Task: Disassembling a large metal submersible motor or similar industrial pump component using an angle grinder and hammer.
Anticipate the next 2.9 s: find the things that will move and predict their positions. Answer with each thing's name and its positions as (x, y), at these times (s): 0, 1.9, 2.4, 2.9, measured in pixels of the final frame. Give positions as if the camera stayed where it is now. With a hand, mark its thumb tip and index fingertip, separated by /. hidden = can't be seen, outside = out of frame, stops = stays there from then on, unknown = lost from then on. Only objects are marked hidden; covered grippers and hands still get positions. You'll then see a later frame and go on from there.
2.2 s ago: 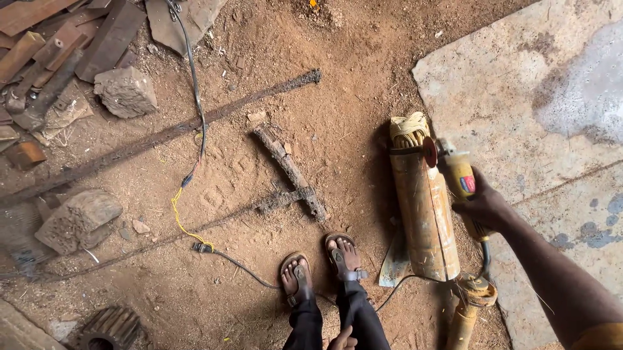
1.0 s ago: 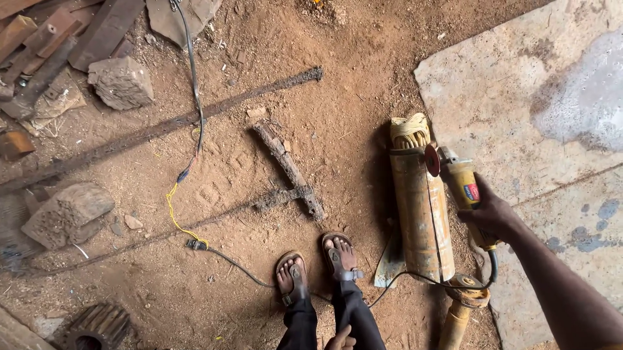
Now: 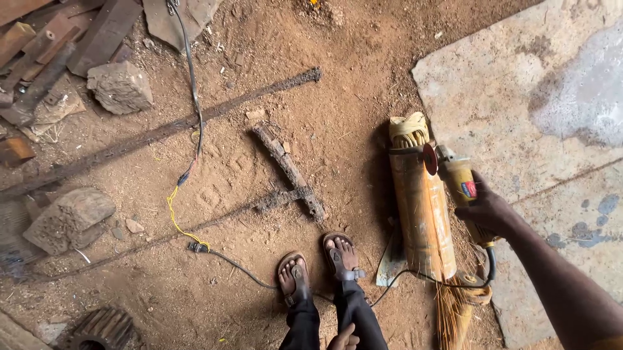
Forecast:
yellow angle grinder with red disc: (460, 186) hidden outside outside

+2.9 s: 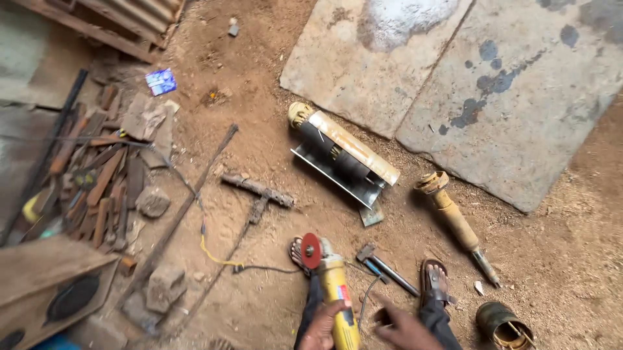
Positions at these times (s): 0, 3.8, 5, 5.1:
yellow angle grinder with red disc: (336, 290) hidden (334, 185) (331, 188)
rusty yellow casing half: (354, 147) (353, 119) (337, 113) (334, 124)
right hand: (376, 332)/(375, 294) (383, 133)/(380, 142) (372, 150)/(369, 147) (368, 156)/(365, 155)

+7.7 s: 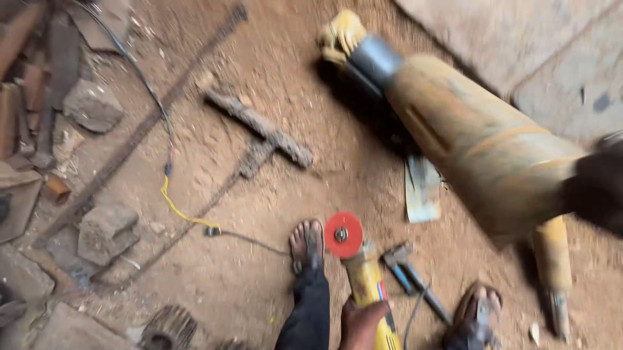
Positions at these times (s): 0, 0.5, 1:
rusty yellow casing half: (482, 146) (556, 134) outside

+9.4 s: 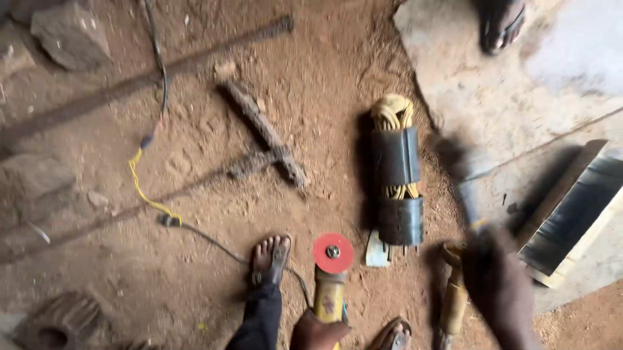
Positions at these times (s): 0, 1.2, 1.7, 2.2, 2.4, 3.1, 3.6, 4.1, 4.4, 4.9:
yellow angle grinder with red disc: (329, 292) (331, 297) (335, 299) (336, 300) (341, 303) (341, 297) (341, 297) (341, 296) (342, 295) (347, 296)
dark cylindrical motor end cap: (400, 221) (400, 221) (400, 221) (400, 221) (400, 221) (400, 221) (426, 250) (425, 255) (425, 244) (425, 245)
metal-handled hammer: (464, 190) (495, 187) (442, 254) (460, 256) (391, 304) (368, 246) stops
left hand: (341, 326)/(333, 316) (347, 329)/(336, 321) (353, 333)/(336, 324) (356, 330)/(341, 325) (360, 331)/(342, 327) (355, 329)/(346, 320) (353, 327)/(340, 317) (352, 328)/(342, 318) (353, 327)/(340, 316) (359, 329)/(346, 322)
right hand: (459, 252)/(474, 238) (501, 257)/(506, 241) (468, 306)/(472, 299) (456, 333)/(457, 313) outside/(397, 341) (384, 240)/(405, 233) (421, 248)/(425, 242) (428, 292)/(425, 281) (423, 277)/(422, 268) (440, 271)/(448, 265)

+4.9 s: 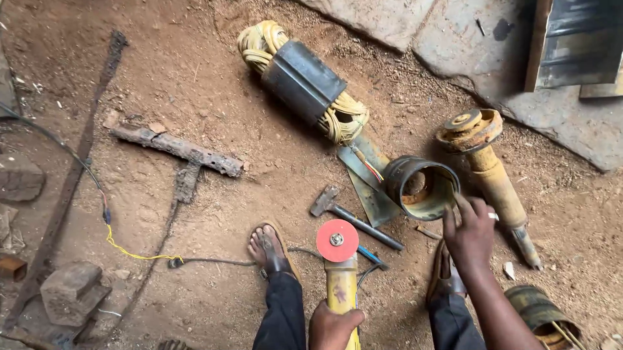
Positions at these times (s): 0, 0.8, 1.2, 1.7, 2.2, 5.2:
dark cylindrical motor end cap: (422, 188) (420, 190) (418, 186) (408, 187) (408, 187) hidden
greenish plastic liner sheet: (432, 202) (432, 202) (430, 195) (453, 195) hidden hidden
right hand: (446, 210)/(455, 198) (439, 196)/(448, 184) (400, 214)/(403, 205) (462, 232)/(458, 228) (433, 248)/(437, 218) (415, 319)/(413, 298)

